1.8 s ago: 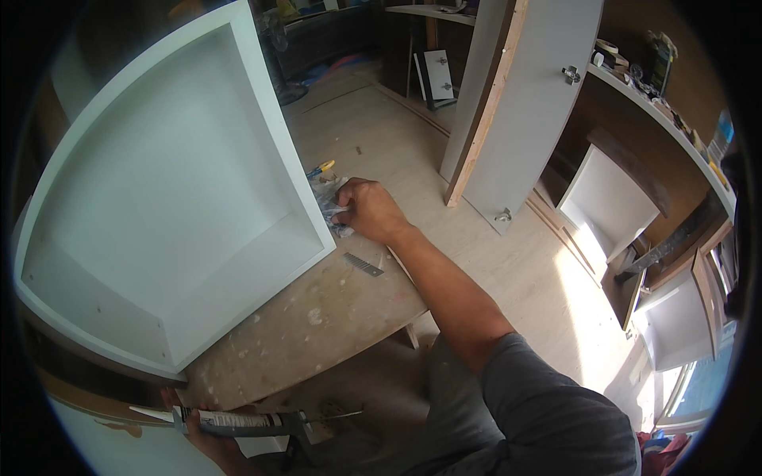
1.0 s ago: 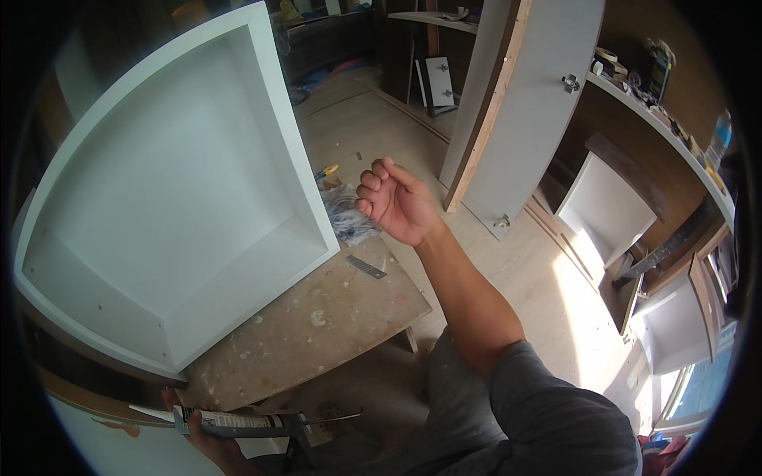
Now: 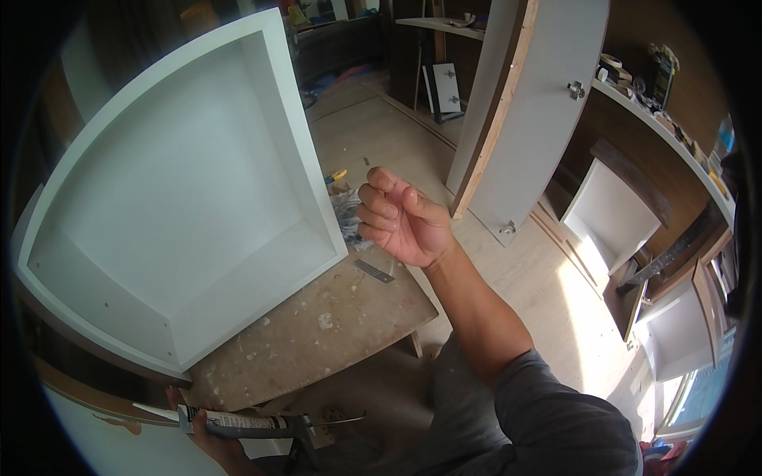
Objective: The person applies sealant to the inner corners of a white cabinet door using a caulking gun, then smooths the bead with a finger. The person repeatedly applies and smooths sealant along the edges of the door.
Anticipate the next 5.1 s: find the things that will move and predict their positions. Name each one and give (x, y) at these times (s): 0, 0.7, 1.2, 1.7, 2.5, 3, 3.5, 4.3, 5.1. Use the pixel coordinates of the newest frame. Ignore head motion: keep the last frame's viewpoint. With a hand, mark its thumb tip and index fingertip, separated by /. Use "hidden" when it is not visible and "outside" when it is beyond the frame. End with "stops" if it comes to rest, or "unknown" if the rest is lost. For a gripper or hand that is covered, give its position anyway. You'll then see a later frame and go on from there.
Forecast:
right hand: (401, 168)/(391, 192) (371, 213)/(374, 222) (365, 204)/(368, 219) (347, 243)/(351, 223) (324, 270)/(312, 216) (323, 264)/(299, 217) (324, 281)/(294, 207) (325, 275)/(293, 201) (343, 280)/(293, 196)

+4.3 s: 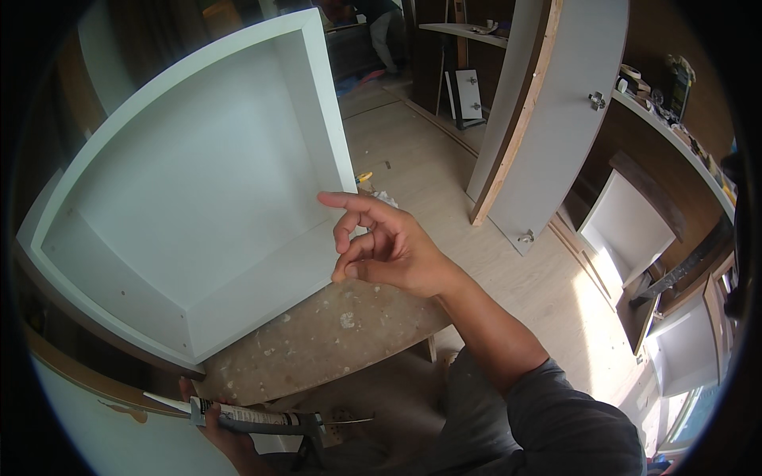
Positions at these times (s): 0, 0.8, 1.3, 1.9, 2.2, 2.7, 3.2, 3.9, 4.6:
right hand: (353, 274)/(324, 200) (370, 280)/(324, 195) (372, 280)/(328, 189) (379, 273)/(333, 185) (394, 265)/(353, 165) (394, 263)/(354, 167) (397, 236)/(348, 177) (384, 211)/(384, 190) (377, 211)/(380, 218)

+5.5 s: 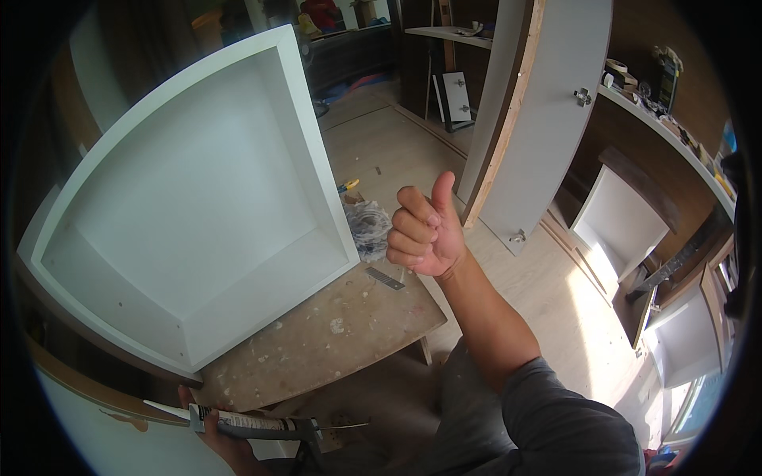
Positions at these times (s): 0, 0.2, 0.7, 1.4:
caulking gun with white sealant tube: (255, 426) (254, 426) (208, 426) (256, 415)
left hand: (215, 416)/(183, 388) (218, 415)/(181, 388) (196, 415)/(156, 360) (181, 442)/(147, 390)
right hand: (446, 170)/(434, 223) (412, 228)/(402, 245) (446, 428)/(446, 417) (388, 452)/(380, 444)

